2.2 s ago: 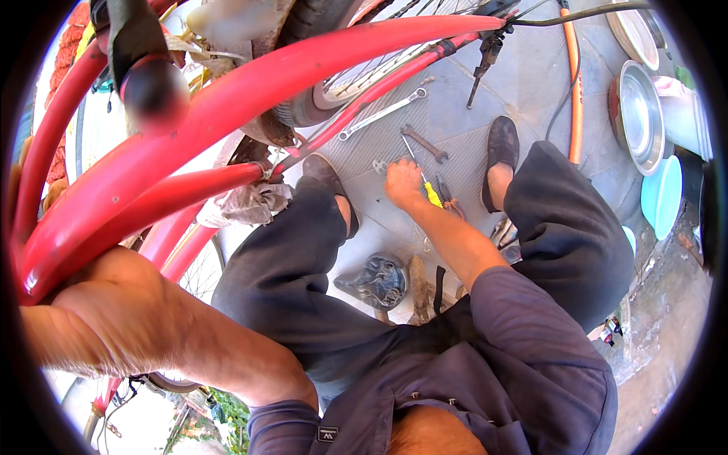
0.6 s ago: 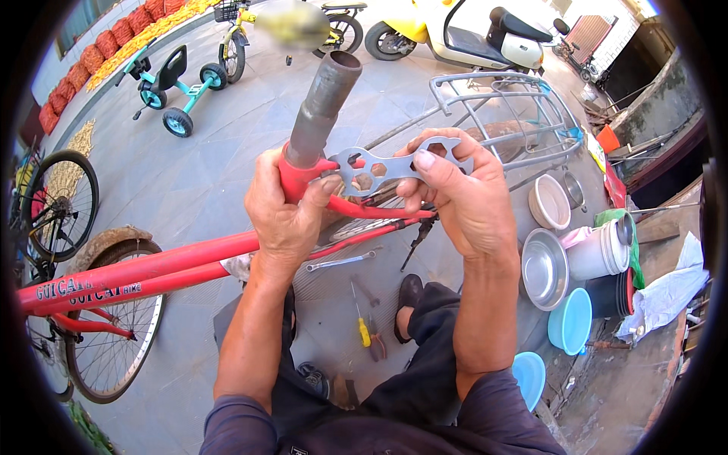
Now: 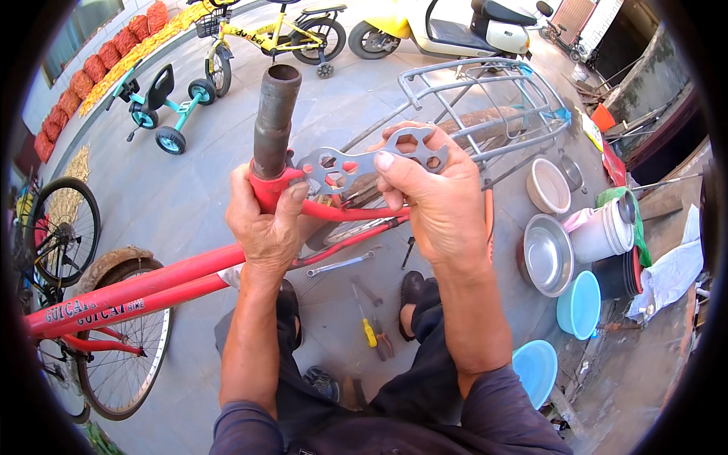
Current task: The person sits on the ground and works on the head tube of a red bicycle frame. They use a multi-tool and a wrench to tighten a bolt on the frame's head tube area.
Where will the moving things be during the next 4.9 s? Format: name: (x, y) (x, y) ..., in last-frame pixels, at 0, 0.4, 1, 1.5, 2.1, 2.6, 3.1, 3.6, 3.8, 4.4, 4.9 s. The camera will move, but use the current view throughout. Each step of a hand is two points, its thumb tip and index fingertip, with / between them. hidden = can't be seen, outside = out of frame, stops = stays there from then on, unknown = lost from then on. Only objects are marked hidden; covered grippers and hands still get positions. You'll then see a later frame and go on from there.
flat multi-hole wrench: (373, 163) (367, 176) (360, 211) (347, 224) (367, 174) (385, 162) (377, 130) (371, 60) (377, 66) (349, 70) (325, 94)
red bicycle: (305, 210) (303, 208) (300, 210) (294, 208) (297, 208) (299, 209) (305, 212) (300, 198) (304, 194) (294, 203) (298, 207)
left hand: (303, 179)/(272, 159) (303, 181)/(269, 161) (298, 180)/(268, 160) (289, 181)/(261, 162) (292, 182)/(262, 163) (293, 183)/(250, 162) (304, 184)/(262, 162) (341, 194)/(286, 168) (343, 194)/(288, 169) (317, 194)/(269, 171) (291, 193)/(241, 168)
right hand: (387, 155)/(393, 137) (382, 156)/(389, 140) (364, 177)/(349, 179) (358, 191)/(332, 198) (381, 193)/(377, 176) (404, 170)/(404, 155) (404, 110)/(411, 103) (399, 14)/(395, 21) (398, 19)/(390, 31) (352, 28)/(350, 37) (360, 44)/(355, 65)

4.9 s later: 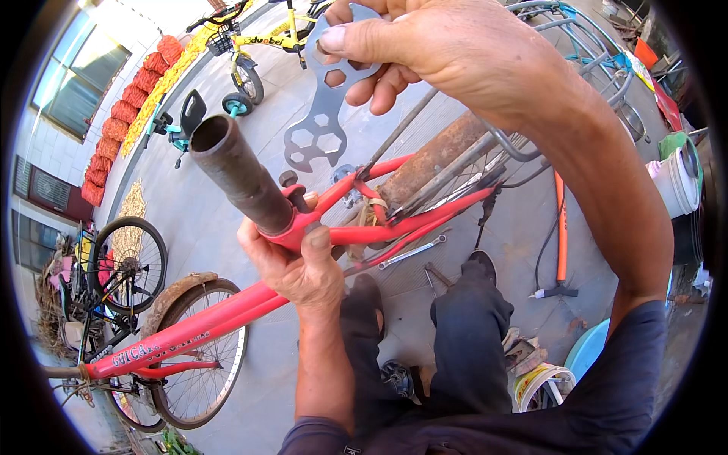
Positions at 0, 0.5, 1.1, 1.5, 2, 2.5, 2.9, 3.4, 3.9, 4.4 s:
flat multi-hole wrench: (328, 100) (315, 109) (339, 99) (367, 103) (369, 104) (311, 110) (299, 117) (302, 115) (316, 109) (486, 199)
left hand: (320, 225)/(265, 202) (316, 229)/(265, 204) (321, 231)/(269, 204) (329, 231)/(277, 201) (333, 230)/(282, 195) (324, 232)/(276, 203) (318, 239)/(274, 201) (318, 236)/(264, 202) (318, 238)/(264, 200) (318, 233)/(267, 194)
right hand: (335, 28)/(344, 57) (331, 32)/(337, 71) (356, 33)/(352, 53) (398, 78)/(384, 55) (384, 76)/(370, 54) (341, 66)/(335, 67) (362, 60)/(358, 60) (397, 50)/(392, 48) (412, 37)/(411, 36) (491, 153)/(487, 129)

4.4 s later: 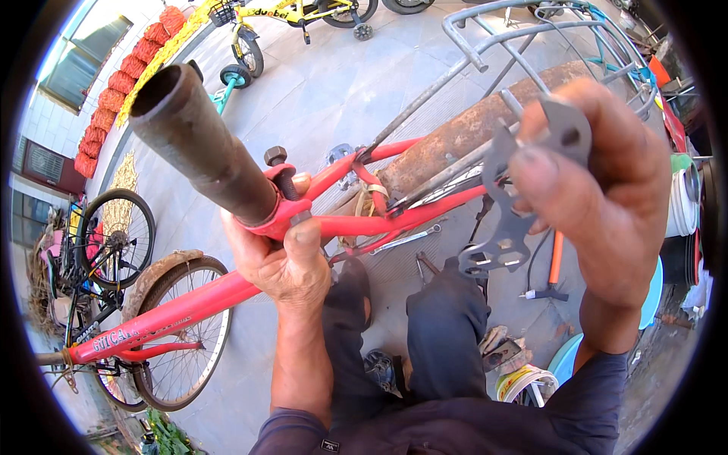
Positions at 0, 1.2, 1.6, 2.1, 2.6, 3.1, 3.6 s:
flat multi-hole wrench: (514, 205) (464, 267) (460, 265) (451, 263) (468, 262) (462, 261) (462, 261)
rusty open-end wrench: (429, 264) (429, 264) (429, 264) (429, 264) (429, 264) (425, 264) (476, 230)
left hand: (312, 225)/(257, 173) (307, 209)/(261, 140) (307, 233)/(240, 168) (319, 239)/(266, 180) (269, 234)/(234, 167) (268, 233)/(237, 171) (288, 217)/(259, 168)
right hand: (538, 155)/(530, 124) (531, 296)/(533, 295) (488, 260)/(490, 259) (454, 266)/(457, 264) (442, 275)/(444, 269) (431, 273)/(434, 270) (475, 241)/(478, 243)

